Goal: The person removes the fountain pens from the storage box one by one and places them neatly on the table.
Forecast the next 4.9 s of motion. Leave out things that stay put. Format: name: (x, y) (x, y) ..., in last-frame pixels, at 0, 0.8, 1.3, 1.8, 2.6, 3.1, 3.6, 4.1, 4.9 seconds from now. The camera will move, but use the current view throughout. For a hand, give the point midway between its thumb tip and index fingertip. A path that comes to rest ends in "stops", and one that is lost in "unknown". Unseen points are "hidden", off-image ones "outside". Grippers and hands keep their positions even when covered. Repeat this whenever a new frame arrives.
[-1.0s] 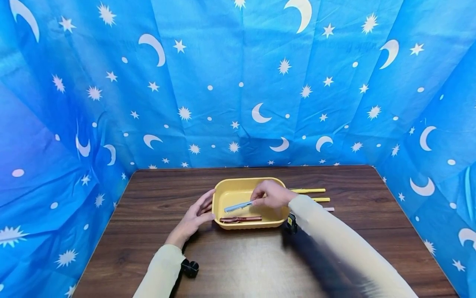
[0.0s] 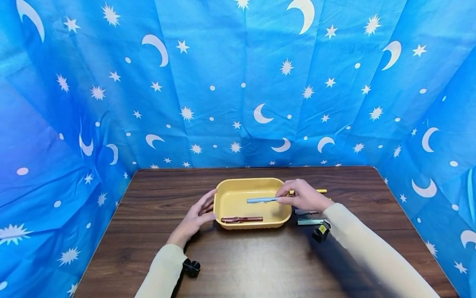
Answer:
light blue fountain pen: (269, 199) (299, 205) (311, 213) (319, 223) (321, 232) stops
right hand: (265, 199) (296, 204) (310, 213) (316, 223) (316, 231) (316, 230) stops

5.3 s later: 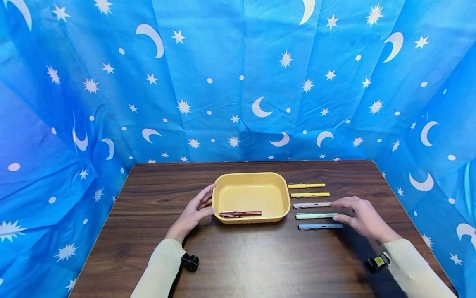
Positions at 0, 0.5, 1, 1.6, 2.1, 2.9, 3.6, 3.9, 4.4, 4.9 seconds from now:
right hand: (319, 209) (306, 197) (285, 183) (259, 172) (242, 169) (234, 186) (239, 205) (239, 207) (238, 210) (239, 213)

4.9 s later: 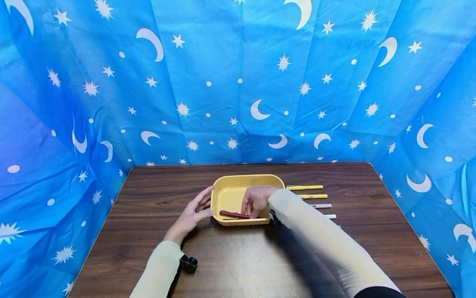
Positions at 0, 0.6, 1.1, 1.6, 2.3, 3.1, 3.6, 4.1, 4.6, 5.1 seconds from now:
dark red fountain pen: (239, 216) (240, 214) (241, 213) (241, 210) (247, 203) (266, 198) (282, 196) (297, 200) (309, 212) (317, 225)
right hand: (238, 215) (238, 213) (239, 211) (238, 208) (243, 202) (261, 198) (276, 197) (290, 201) (303, 212) (311, 224)

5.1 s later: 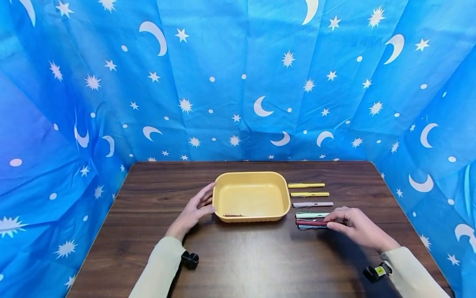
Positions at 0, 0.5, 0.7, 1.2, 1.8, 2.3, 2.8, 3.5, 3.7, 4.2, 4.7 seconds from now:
dark red fountain pen: (319, 223) (323, 231) (322, 234) (324, 237) (324, 238) (323, 237) (323, 238) (323, 238) (323, 237) (311, 235) (311, 235)
right hand: (313, 222) (316, 230) (316, 232) (318, 235) (316, 236) (315, 236) (314, 236) (315, 233) (316, 229) (315, 205) (297, 188)

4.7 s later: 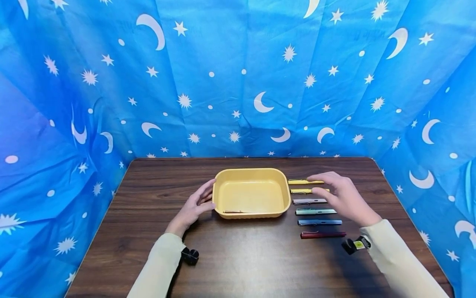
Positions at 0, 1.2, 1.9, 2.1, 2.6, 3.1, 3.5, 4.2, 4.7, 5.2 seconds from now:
red fountain pen with silver clip: (236, 212) (236, 212) (236, 212) (236, 212) (236, 212) (236, 212) (241, 214) (244, 214) (249, 211) (250, 209)
right hand: (298, 185) (241, 180) (234, 198) (234, 204) (237, 210) (241, 210) (244, 210) (246, 210) stops

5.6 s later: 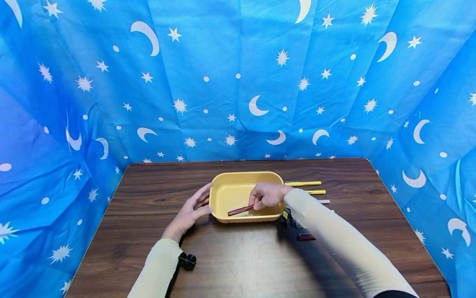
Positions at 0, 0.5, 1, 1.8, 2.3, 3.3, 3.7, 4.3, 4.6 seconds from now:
red fountain pen with silver clip: (247, 208) (251, 200) (263, 195) (298, 206) (312, 219) (322, 246) (324, 248) stops
right hand: (243, 206) (246, 200) (257, 196) (290, 206) (304, 219) (316, 242) (317, 246) stops

